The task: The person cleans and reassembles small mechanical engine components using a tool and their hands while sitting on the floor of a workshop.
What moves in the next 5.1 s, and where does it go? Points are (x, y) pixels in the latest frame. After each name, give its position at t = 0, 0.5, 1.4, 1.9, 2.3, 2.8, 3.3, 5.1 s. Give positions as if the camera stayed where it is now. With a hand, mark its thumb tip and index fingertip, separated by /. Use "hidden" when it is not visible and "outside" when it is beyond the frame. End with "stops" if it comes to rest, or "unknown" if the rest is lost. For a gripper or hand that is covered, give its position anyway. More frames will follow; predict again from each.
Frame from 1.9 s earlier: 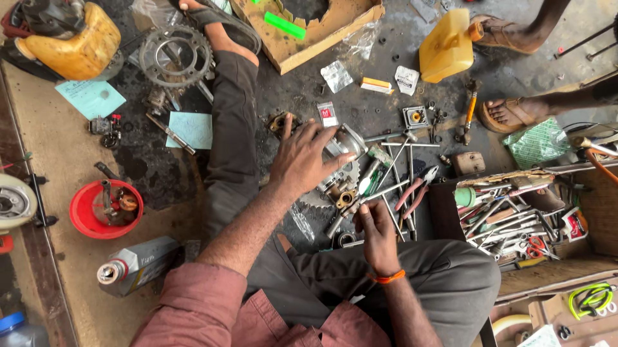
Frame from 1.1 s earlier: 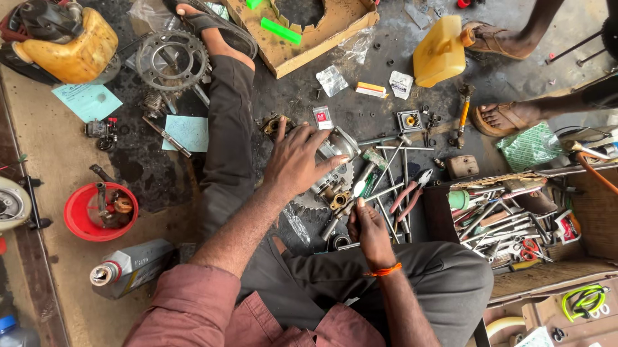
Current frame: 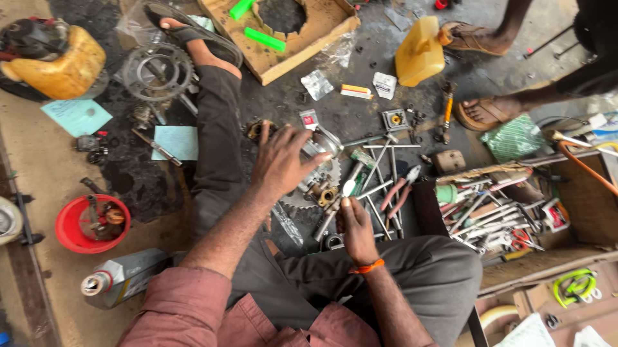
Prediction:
silver metal pump assembly with brass fittings: (307, 170) (307, 170) (288, 124) (286, 120) (284, 121) (279, 111) stops
long T-handle socket wrench: hidden hidden hidden hidden hidden hidden (462, 181) (379, 234)
left hand: (325, 159)/(307, 133) (304, 153)/(243, 122) (283, 117)/(264, 128) (278, 119)/(266, 131) (275, 119)/(263, 129) (275, 116)/(251, 119) (214, 230)/(171, 219) (198, 238)/(142, 230)
right hand: (346, 201)/(341, 213) (349, 204)/(340, 197) (328, 165)/(327, 169) (324, 157)/(321, 170) (326, 157)/(319, 172) (377, 201)/(380, 199) (532, 170)/(525, 172) (362, 256)/(366, 250)

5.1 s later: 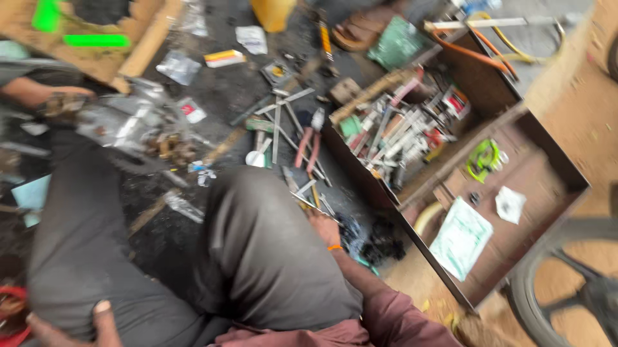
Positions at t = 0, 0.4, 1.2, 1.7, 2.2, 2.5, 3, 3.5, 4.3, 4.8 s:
silver metal pump assembly with brass fittings: (124, 123) (124, 123) (124, 123) (124, 123) (124, 123) (121, 130) (86, 119) stops
long T-handle socket wrench: (311, 205) (304, 215) (278, 252) (250, 222) (247, 209) (253, 206) (245, 194) (251, 197) (257, 202) (246, 194)
left hand: (99, 300)/(22, 323) (105, 290)/(14, 297) (232, 188)/(261, 184) (209, 200)/(220, 189) (156, 185)/(164, 190) (112, 119)/(90, 147) (103, 125)/(92, 155) (248, 195)/(267, 205) (243, 180)/(256, 191) (228, 174)/(242, 185)
right hand: (301, 233)/(304, 226) (341, 205)/(338, 196) (305, 323)/(294, 293) (296, 254)/(293, 233) (298, 249)/(290, 227) (306, 240)/(289, 217) (287, 228)/(291, 218) (308, 236)/(317, 220) (321, 224)/(313, 213) (307, 229)/(307, 213)

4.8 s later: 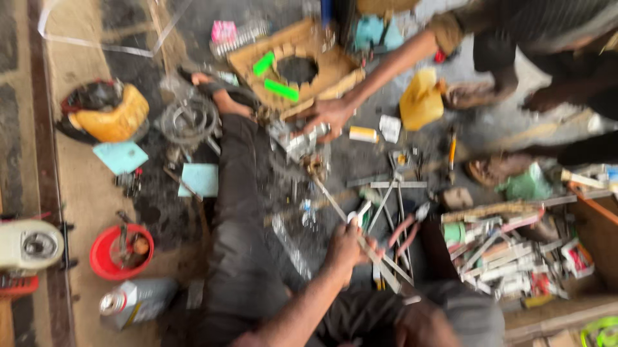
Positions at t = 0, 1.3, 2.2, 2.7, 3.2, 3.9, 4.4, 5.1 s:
long T-handle socket wrench: (359, 236) (359, 236) (358, 233) (372, 222) (371, 219) (378, 218) (380, 217) (391, 224)
left hand: (354, 214)/(360, 227) (317, 177)/(331, 186) (325, 183)/(338, 183) (338, 176)/(350, 179) (342, 179)/(359, 186) (352, 186)/(361, 201) (349, 179)/(359, 194) (342, 173)/(353, 188)
right hand: (405, 291)/(404, 276) (397, 291)/(405, 273) (404, 277)/(382, 277) (408, 275)/(410, 261) (411, 269)/(415, 249) (429, 277)/(431, 276) (426, 261)/(408, 275) (441, 268)/(423, 278)

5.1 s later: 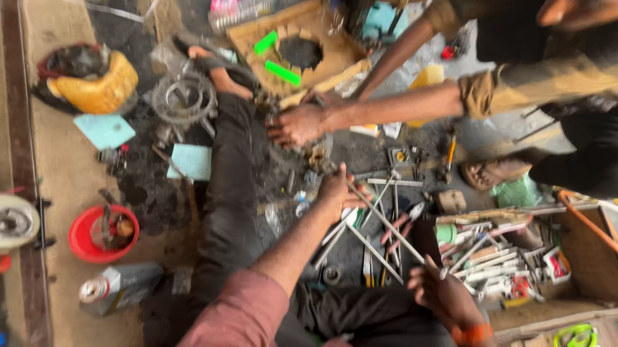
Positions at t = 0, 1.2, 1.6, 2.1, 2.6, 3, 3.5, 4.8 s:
right hand: (430, 268)/(411, 277) (436, 278)/(438, 274) (440, 275)/(427, 277) (437, 269)/(445, 263) (443, 272)/(439, 269) (437, 271)/(427, 269) (427, 279)/(441, 252) (431, 264)/(426, 265)

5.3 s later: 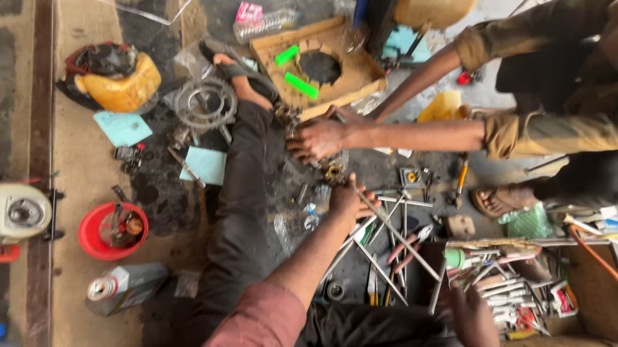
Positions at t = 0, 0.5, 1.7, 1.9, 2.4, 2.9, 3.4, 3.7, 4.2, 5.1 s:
long T-handle socket wrench: (396, 232) (397, 225) (383, 232) (381, 234) (372, 232) (377, 237) (373, 236) (371, 238) (374, 234) (378, 239)
left hand: (352, 168)/(359, 180) (352, 166)/(363, 181) (354, 183)/(362, 188) (350, 188)/(358, 194) (343, 186)/(353, 192) (341, 185)/(351, 192) (340, 184)/(348, 191) (337, 179)/(345, 188) stops
right hand: (449, 277)/(450, 266) (452, 276)/(459, 263) (423, 302)/(438, 281) (416, 299)/(429, 275) (416, 300)/(416, 277) (419, 300)/(433, 279) (426, 301)/(421, 295) (426, 296)/(429, 287) (424, 285)/(417, 284) (431, 295)/(431, 270)

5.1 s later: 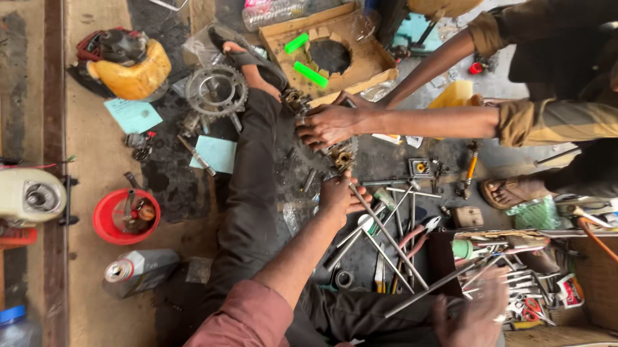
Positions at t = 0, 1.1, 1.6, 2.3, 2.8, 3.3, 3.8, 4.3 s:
long T-handle socket wrench: (387, 234) (389, 235) (384, 221) (372, 222) (402, 219) (393, 215) (392, 214) (398, 209)
left hand: (347, 171)/(353, 181) (360, 176)/(365, 193) (348, 163)/(350, 179) (346, 156)/(342, 173) (345, 156)/(339, 170) (344, 155)/(333, 170) (346, 158)/(337, 175) (348, 158)/(337, 175)
right hand: (440, 289)/(441, 264) (433, 259)/(417, 263) (417, 277)/(411, 247) (408, 269)/(406, 282) (429, 270)/(433, 270) (430, 266)/(432, 253) (424, 256)/(428, 259) (442, 234)/(466, 247)

